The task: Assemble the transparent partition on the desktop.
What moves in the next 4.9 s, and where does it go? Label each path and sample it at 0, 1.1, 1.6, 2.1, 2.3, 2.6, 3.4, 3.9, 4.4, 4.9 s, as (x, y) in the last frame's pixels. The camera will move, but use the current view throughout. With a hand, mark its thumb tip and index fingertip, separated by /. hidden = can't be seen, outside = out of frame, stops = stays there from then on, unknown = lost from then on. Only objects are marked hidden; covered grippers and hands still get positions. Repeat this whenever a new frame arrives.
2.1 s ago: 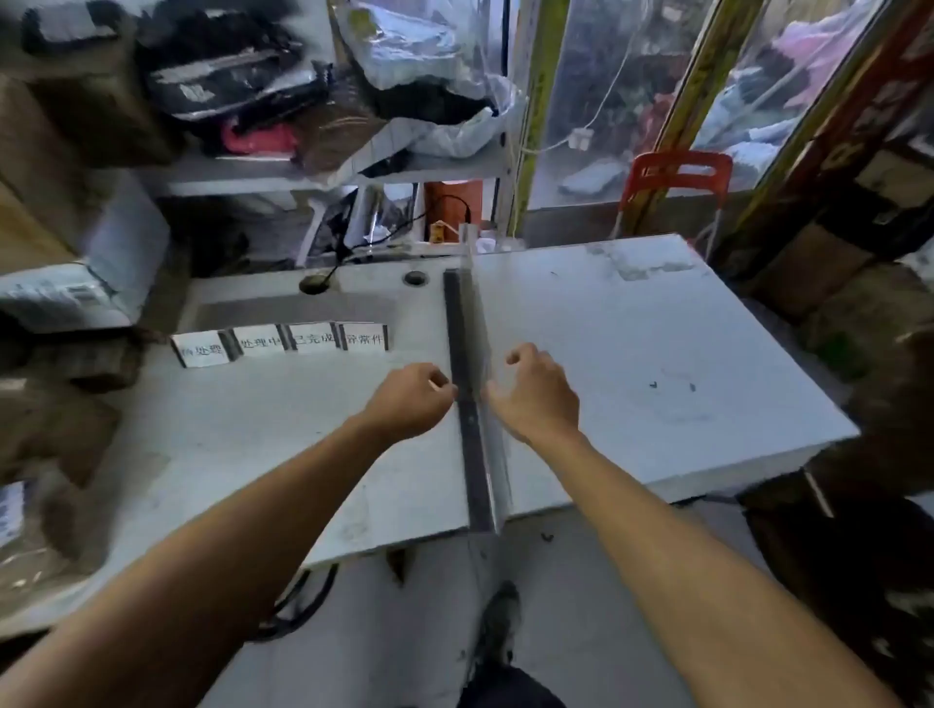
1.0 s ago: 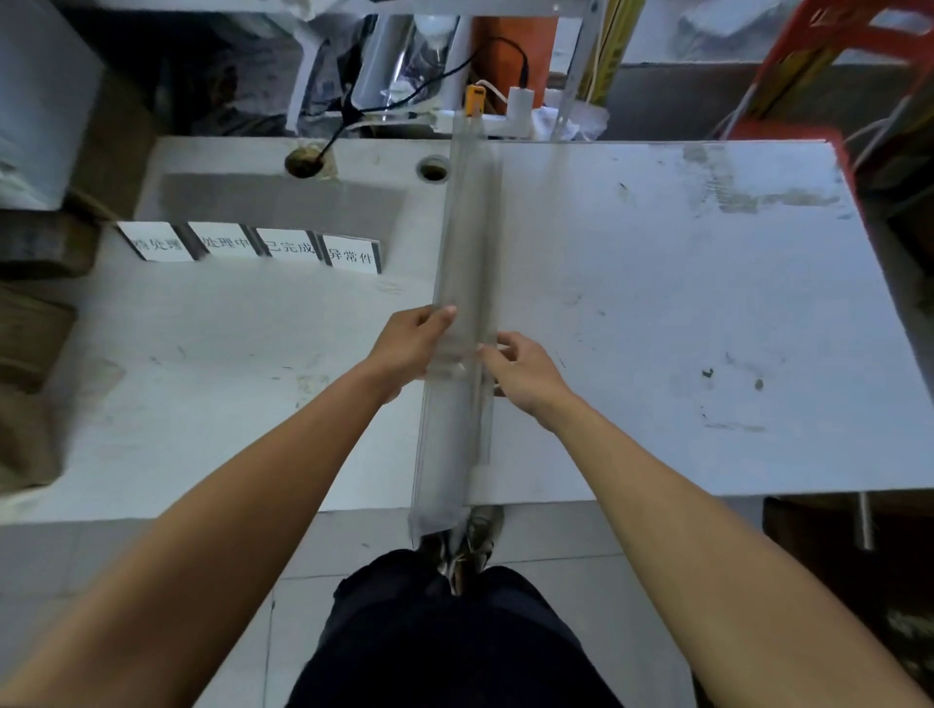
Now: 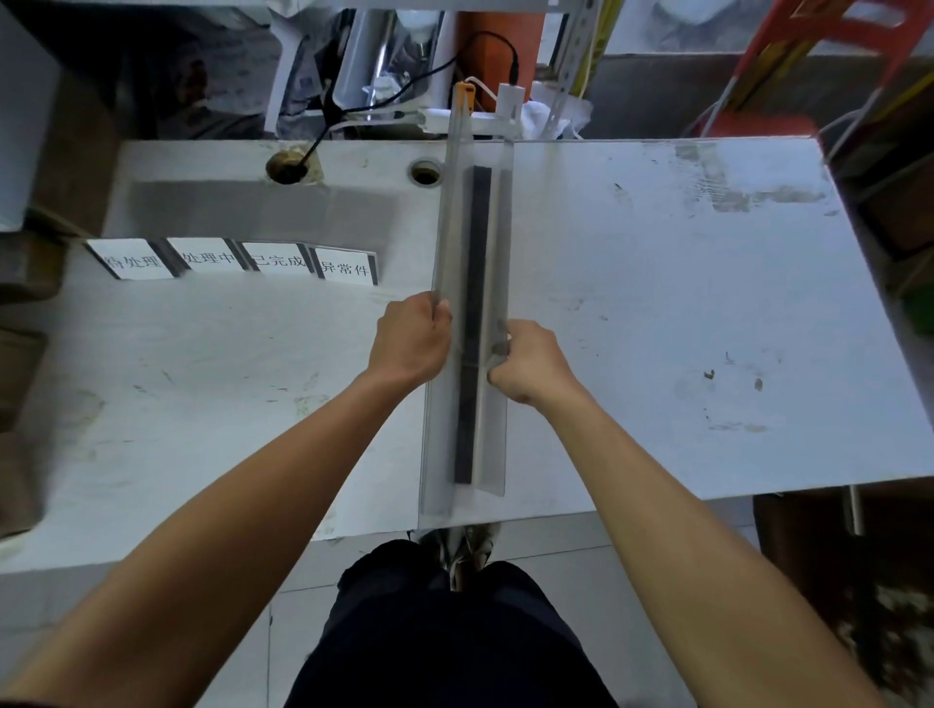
transparent divider with black base strip: (489, 328) (491, 372) (493, 367) (536, 356) (632, 330) (774, 302) (851, 296) stops
transparent divider with black base strip: (444, 336) (447, 335) (450, 329) (484, 324) (568, 302) (716, 269) (766, 275) (775, 270) (753, 274) (738, 276)
left hand: (442, 293)/(437, 324) (484, 307)/(436, 290) (458, 307)/(443, 292) (482, 288)/(478, 292) (572, 256)/(562, 268) (711, 239)/(696, 247) (765, 260)/(744, 268) (826, 234)/(736, 257) (735, 249)/(729, 280) (723, 241)/(711, 271)
right hand: (502, 378)/(499, 340) (510, 378)/(504, 398) (510, 346)/(513, 351) (571, 330)/(558, 353) (678, 299)/(664, 327) (830, 275)/(822, 304) (891, 269)/(920, 247) (791, 247)/(758, 251) (789, 264)/(777, 247) (790, 303)/(781, 247)

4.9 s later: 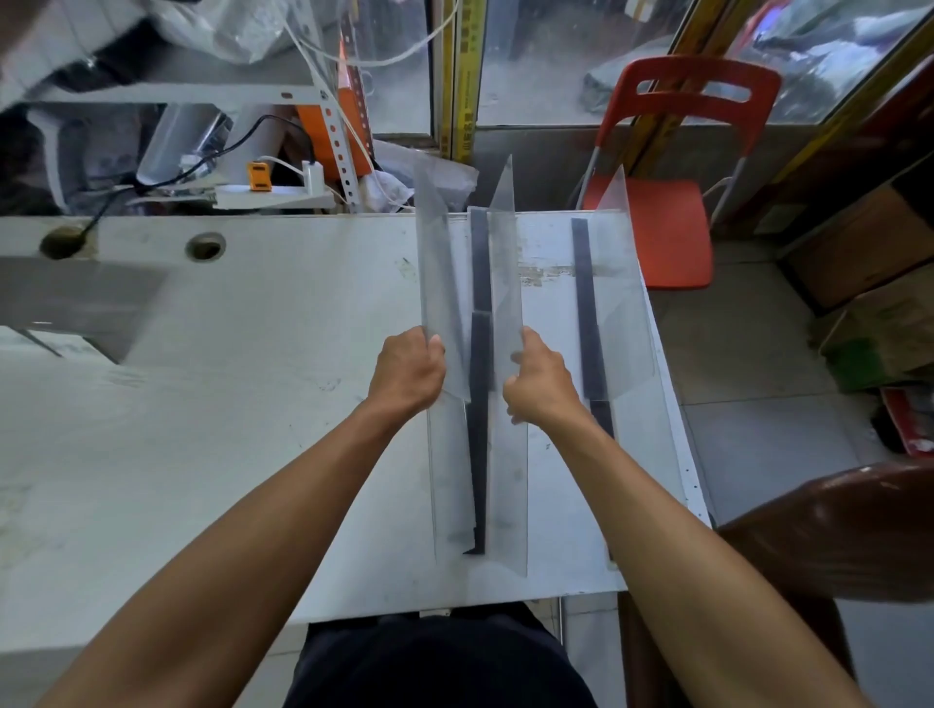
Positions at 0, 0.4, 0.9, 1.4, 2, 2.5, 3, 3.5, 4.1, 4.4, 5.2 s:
transparent divider with black base strip: (499, 372) (512, 394) (483, 395) (469, 393) (468, 384) (468, 384) (468, 384) (468, 384) (468, 384) (468, 384) (483, 391)
transparent divider with black base strip: hidden hidden hidden hidden (376, 340) (372, 349) (359, 369) (326, 382) (327, 371) (332, 371) (340, 372)
transparent divider with black base strip: (444, 365) (424, 365) (386, 371) (370, 374) (368, 376) (363, 375) (306, 373) (257, 385) (238, 396) (240, 396) (242, 383)
left hand: (432, 328)/(431, 357) (410, 328)/(406, 355) (371, 338)/(367, 362) (356, 338)/(352, 365) (381, 340)/(372, 355) (351, 333)/(357, 350) (270, 336)/(281, 375) (218, 360)/(221, 392) (193, 380)/(202, 404) (202, 369)/(197, 403) (260, 349)/(222, 301)
right hand: (514, 392)/(515, 331) (535, 426)/(531, 344) (492, 406)/(502, 376) (480, 379)/(481, 353) (355, 358)/(387, 335) (365, 359)/(391, 336) (378, 371)/(389, 343) (342, 381)/(353, 359) (347, 368)/(359, 342) (349, 364)/(362, 342) (482, 367)/(488, 367)

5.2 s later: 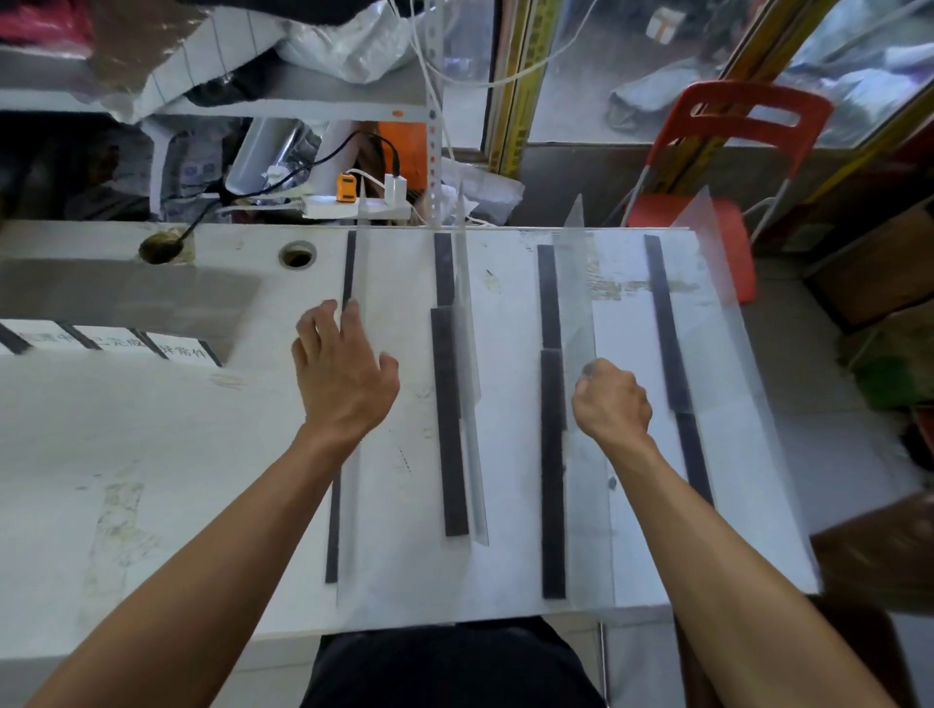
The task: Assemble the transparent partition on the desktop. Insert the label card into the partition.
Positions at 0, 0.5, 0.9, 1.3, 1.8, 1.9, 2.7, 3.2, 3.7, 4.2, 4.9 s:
transparent divider with black base strip: (576, 401) (598, 401) (591, 392) (592, 394) (592, 403) (592, 404) (593, 405) (588, 392) stops
transparent divider with black base strip: (458, 380) (467, 379) (464, 380) (464, 386) (461, 409) (462, 411) (457, 410) (455, 390) stops
label card reading 异常件: (182, 349) (182, 349) (182, 349) (182, 349) (182, 349) (182, 349) (182, 349) (182, 349) (182, 349) (192, 359) (180, 325)
label card reading 已完成: (114, 340) (114, 340) (114, 340) (114, 340) (114, 340) (114, 340) (114, 340) (114, 340) (114, 340) (114, 344) (74, 321)
left hand: (385, 355)/(350, 309) (496, 367)/(467, 319) (478, 370)/(466, 327) (482, 375)/(465, 338) (478, 405)/(461, 368) (485, 403)/(460, 366) (467, 400)/(463, 368) (389, 346)/(383, 325) (64, 346)/(70, 312) (93, 335)/(113, 330) (60, 302)/(74, 283)
right hand: (590, 378)/(590, 378) (625, 379)/(625, 373) (616, 365)/(613, 359) (614, 384)/(637, 338) (619, 408)/(624, 370) (623, 409)/(623, 369) (605, 406)/(629, 351) (437, 314)/(454, 286) (172, 340)/(181, 314) (199, 353)/(198, 336) (179, 310)/(182, 294)

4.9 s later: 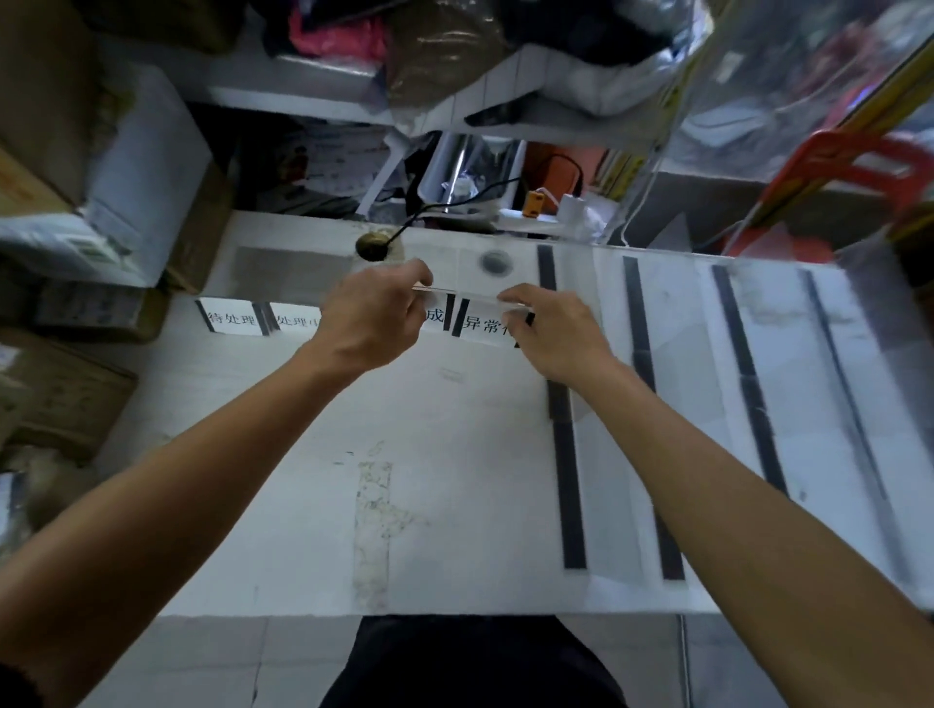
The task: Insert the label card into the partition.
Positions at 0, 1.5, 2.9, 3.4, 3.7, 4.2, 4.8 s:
transparent divider with black base strip: (868, 409) (868, 409) (868, 409) (901, 425) (920, 423) outside outside
label card reading 异常件: (492, 321) (874, 336) (794, 317) stops
label card reading 已完成: (423, 311) (761, 316) (722, 310) stops
left hand: (422, 294)/(426, 278) (812, 308)/(810, 295) (819, 334)/(805, 311) (862, 337)/(830, 341) (856, 341)/(822, 349) (851, 349)/(821, 358) (875, 392)/(848, 377)
right hand: (510, 309)/(499, 295) (914, 332)/(894, 316) (932, 383)/outside outside outside outside outside

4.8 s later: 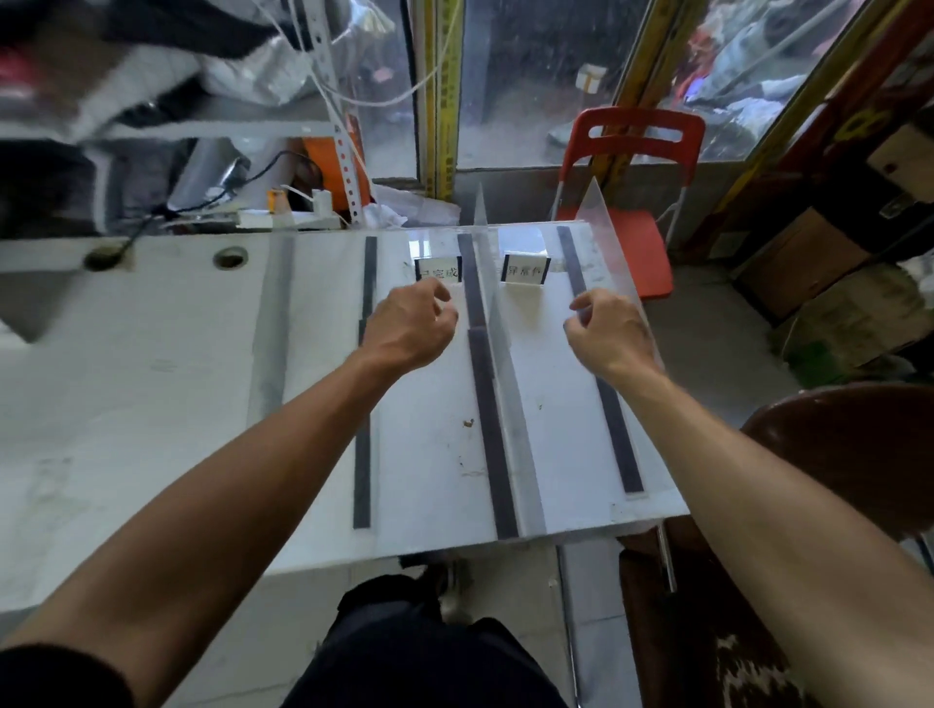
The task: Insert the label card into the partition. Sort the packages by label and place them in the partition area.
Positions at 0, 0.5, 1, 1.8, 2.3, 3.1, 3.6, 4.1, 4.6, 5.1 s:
label card reading 处理中: hidden outside outside outside (49, 257) (302, 222) (315, 267) (315, 270) stops
label card reading 待处理: hidden outside outside outside (3, 287) (182, 263) (209, 273) (210, 283) stops
left hand: (455, 303)/(448, 296) (172, 368)/(181, 359) outside outside outside (163, 253)/(175, 237) (195, 260)/(201, 246) (191, 271)/(198, 254) (149, 288)/(154, 276) outside
right hand: (570, 315)/(574, 300) (321, 357)/(319, 346) (80, 366)/(90, 365) (2, 347)/(15, 333) (62, 250)/(72, 247) (317, 217)/(322, 211) (324, 261)/(330, 257) (327, 271)/(324, 237) (239, 287)/(274, 272) (67, 326)/(88, 313)

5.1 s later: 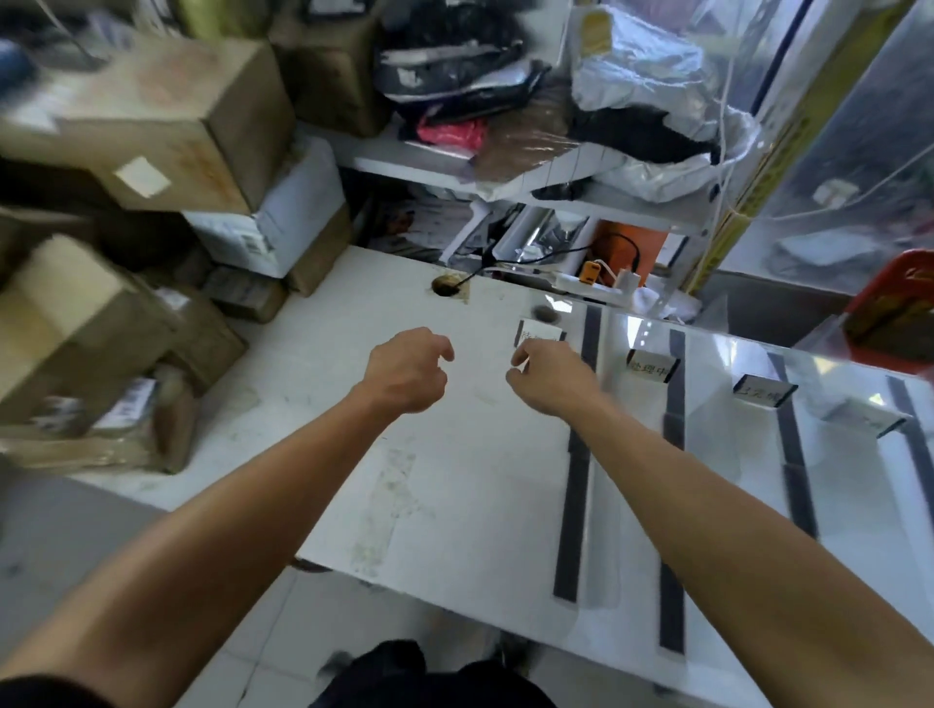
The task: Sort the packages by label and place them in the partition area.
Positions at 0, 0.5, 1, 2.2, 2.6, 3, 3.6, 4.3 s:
blue box with white shipping label: (12, 70) (12, 70) (12, 70) (38, 47) (44, 11) (138, 53) (343, 296) (373, 466)
left hand: (440, 363)/(453, 350) outside outside outside outside outside (13, 242)/(29, 206) (28, 551)/(58, 516)
right hand: (511, 366)/(514, 356) (79, 277)/(95, 261) outside outside outside outside outside/(106, 368) (51, 669)/(229, 618)

